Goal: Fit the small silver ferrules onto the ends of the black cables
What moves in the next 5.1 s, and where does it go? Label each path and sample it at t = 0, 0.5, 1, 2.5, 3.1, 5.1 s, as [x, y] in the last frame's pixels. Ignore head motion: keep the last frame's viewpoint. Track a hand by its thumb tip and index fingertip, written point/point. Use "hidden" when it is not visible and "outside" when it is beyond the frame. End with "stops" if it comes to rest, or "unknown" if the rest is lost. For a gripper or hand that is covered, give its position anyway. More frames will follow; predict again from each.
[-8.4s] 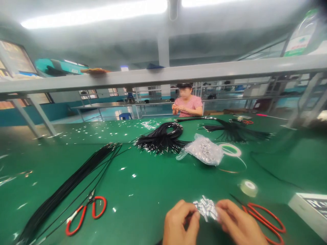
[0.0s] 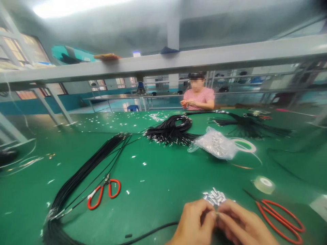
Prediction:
black cable: [156, 229] [158, 230] [158, 229] [166, 222] [163, 223] [158, 215]
left hand: [214, 213]/[220, 224] [211, 213]/[215, 219] [211, 209]/[216, 222] [215, 201]/[211, 207] [213, 206]/[215, 207] [211, 214]/[217, 222]

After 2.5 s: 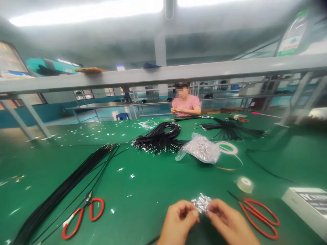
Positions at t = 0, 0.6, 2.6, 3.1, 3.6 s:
black cable: [153, 241] [151, 243] [145, 234] stops
left hand: [201, 210]/[198, 216] [200, 215]/[203, 215] [199, 224]/[204, 232] [198, 224]/[203, 232] [198, 221]/[204, 223]
right hand: [209, 212]/[206, 216] [200, 216]/[202, 215] unknown

